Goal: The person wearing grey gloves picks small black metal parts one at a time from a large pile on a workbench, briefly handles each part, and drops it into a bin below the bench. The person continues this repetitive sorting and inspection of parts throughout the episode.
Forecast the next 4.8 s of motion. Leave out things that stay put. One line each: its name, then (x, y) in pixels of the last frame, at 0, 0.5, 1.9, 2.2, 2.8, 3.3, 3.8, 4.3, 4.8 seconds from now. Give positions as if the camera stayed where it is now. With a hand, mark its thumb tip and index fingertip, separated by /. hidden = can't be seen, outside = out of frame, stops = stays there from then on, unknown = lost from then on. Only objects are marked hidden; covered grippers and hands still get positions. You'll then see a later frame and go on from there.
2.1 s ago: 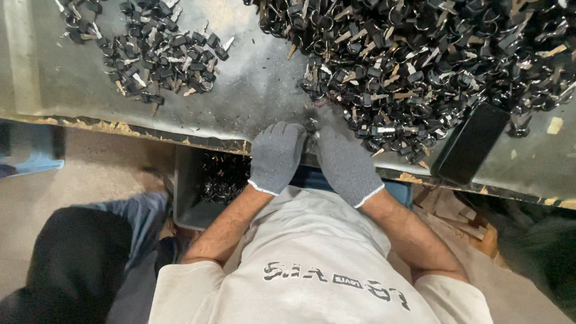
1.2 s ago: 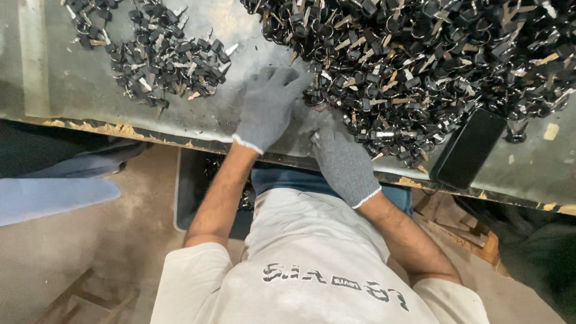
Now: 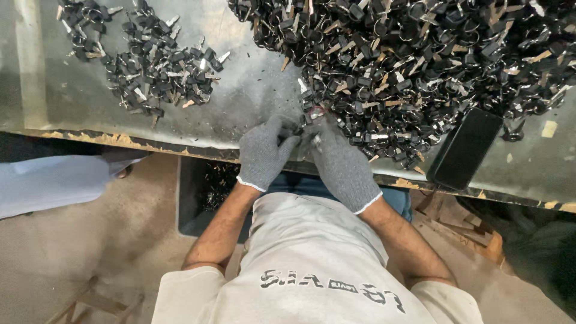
small metal hand tool: (317, 141) hidden hidden (319, 129) (315, 149) (312, 166) (319, 154) (315, 156) (314, 155)
black-headed keys on a ring: hidden hidden hidden hidden hidden (310, 132) (315, 130) (321, 133) (320, 120)
left hand: (295, 138)/(288, 124) (295, 143)/(298, 131) (296, 146)/(305, 131) (299, 142)/(297, 125) (296, 148)/(306, 133) (298, 147)/(307, 113) (308, 146)/(308, 126) (316, 144)/(321, 124) (308, 133)/(319, 102)
right hand: (313, 151)/(324, 123) (322, 141)/(323, 135) (312, 147)/(316, 138) (316, 139)/(326, 127) (314, 146)/(323, 146) (313, 178)/(317, 153) (320, 166)/(332, 148) (317, 168)/(329, 150) (315, 169)/(326, 150)

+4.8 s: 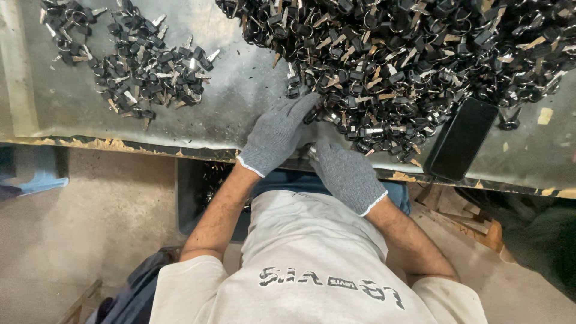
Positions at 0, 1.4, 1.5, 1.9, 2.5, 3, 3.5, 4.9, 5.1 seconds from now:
small metal hand tool: (311, 151) hidden hidden (315, 139) hidden hidden hidden (302, 153) (305, 146)
black-headed keys on a ring: (315, 115) (305, 131) (304, 129) hidden hidden hidden hidden hidden hidden
black-headed keys on a ring: hidden hidden hidden (285, 119) (296, 119) (295, 119) (300, 129) hidden hidden
black-headed keys on a ring: hidden hidden hidden hidden hidden hidden hidden (306, 129) (295, 122)
left hand: (303, 129)/(313, 98) (295, 142)/(296, 135) (296, 144)/(298, 136) (288, 136)/(278, 119) (289, 136)/(288, 126) (289, 138)/(290, 128) (288, 137)/(289, 130) (288, 127)/(290, 107) (291, 142)/(308, 121)
right hand: (312, 165)/(322, 146) (313, 149)/(320, 134) (314, 146)/(319, 137) (310, 147)/(321, 137) (306, 141)/(308, 123) (304, 147)/(309, 131) (309, 140)/(316, 133) (305, 164)/(312, 150) (323, 169)/(320, 133)

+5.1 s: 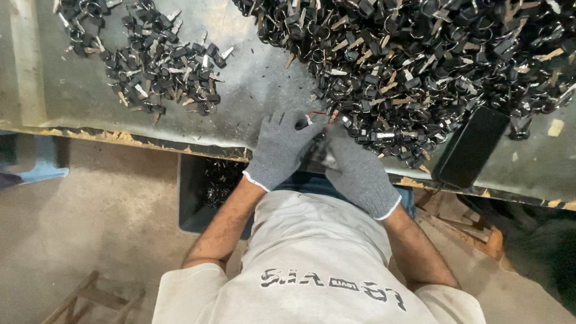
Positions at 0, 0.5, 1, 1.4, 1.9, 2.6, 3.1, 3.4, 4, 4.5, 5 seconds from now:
red rubber band: (319, 116) (312, 121) (432, 161) (460, 151) stops
small metal hand tool: (313, 147) (324, 128) (479, 164) (396, 152) (312, 140) (314, 147) (316, 151) (300, 152) hidden hidden hidden
black-headed keys on a ring: (304, 122) (284, 141) (307, 122) (330, 145) (304, 119) (307, 129) hidden hidden hidden hidden hidden
left hand: (299, 143)/(317, 123) (277, 137)/(273, 132) (301, 146)/(311, 132) (321, 149)/(327, 135) (297, 139)/(293, 126) (296, 144)/(298, 135) (294, 145)/(302, 120) (305, 123)/(311, 99) (294, 138)/(298, 125) (296, 136)/(299, 127) (296, 135)/(295, 116)
right hand: (330, 171)/(328, 135) (318, 128)/(324, 113) (450, 161)/(470, 152) (320, 177)/(328, 167) (309, 152)/(316, 126) (316, 143)/(325, 134) (309, 160)/(317, 140) (304, 163)/(312, 147) (317, 141)/(319, 130) (439, 155)/(404, 159) (471, 143)/(434, 140)

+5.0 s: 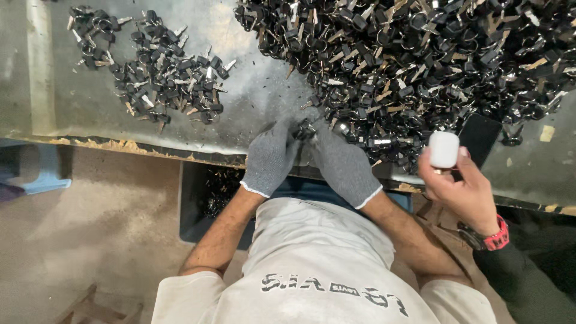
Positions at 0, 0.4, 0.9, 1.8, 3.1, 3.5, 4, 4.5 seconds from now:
black-headed keys on a ring: (304, 130) (308, 129) (308, 141) (296, 134) (304, 133) hidden hidden hidden
left hand: (296, 143)/(294, 125) (295, 146)/(302, 132) (297, 147)/(293, 143) (296, 152)/(289, 149) (293, 145)/(288, 145) (314, 109)/(313, 93) (297, 144)/(297, 133) (301, 144)/(299, 136)
right hand: (466, 150)/(430, 147) (460, 135)/(430, 134) (362, 140)/(344, 135) (311, 153)/(316, 143) (317, 152)/(323, 134) (312, 157)/(322, 136) (310, 153)/(317, 138) (312, 153)/(327, 144)

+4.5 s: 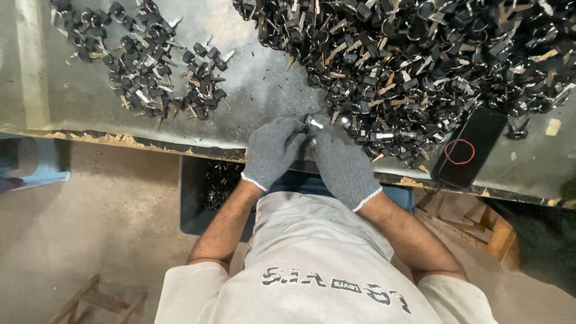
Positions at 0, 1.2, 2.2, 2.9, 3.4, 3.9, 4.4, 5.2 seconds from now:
small metal hand tool: hidden (307, 137) (322, 132) (321, 143) (320, 143) (318, 143) (317, 140) (320, 135)
black-headed keys on a ring: hidden hidden hidden (318, 131) (299, 126) (307, 136) (310, 131) hidden
left hand: (302, 138)/(300, 129) (296, 139)/(302, 124) (306, 151)/(296, 152) (312, 141)/(308, 133) (299, 143)/(299, 139) (302, 146)/(295, 143) (304, 148)/(295, 150) (305, 132)/(305, 114)
right hand: (313, 147)/(328, 137) (306, 153)/(311, 136) (315, 147)/(324, 128) (321, 158)/(332, 146) (321, 143)/(327, 127) (319, 155)/(327, 144) (317, 152)/(325, 139) (318, 152)/(328, 134)

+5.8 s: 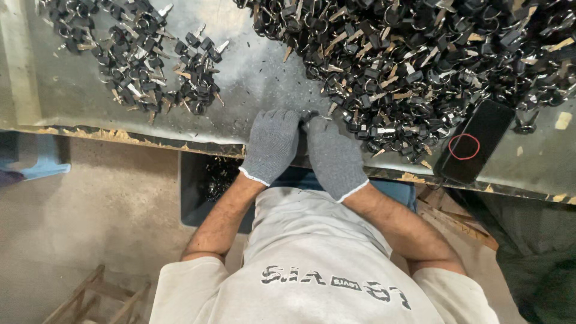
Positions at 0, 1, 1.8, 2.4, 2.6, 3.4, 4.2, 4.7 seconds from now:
black-headed keys on a ring: hidden hidden (309, 113) (310, 117) (311, 127) (313, 120) (315, 119) (311, 119)
left hand: (296, 131)/(297, 120) (302, 132)/(299, 115) (298, 134)/(297, 110) (299, 136)/(295, 128) (301, 136)/(294, 135) (303, 139)/(295, 142) (301, 131)/(300, 118) (300, 135)/(301, 126)
right hand: (317, 132)/(323, 123) (315, 136)/(323, 126) (319, 141)/(326, 122) (315, 143)/(325, 131) (319, 148)/(327, 137) (318, 145)/(329, 119) (317, 145)/(327, 129) (318, 136)/(326, 124)

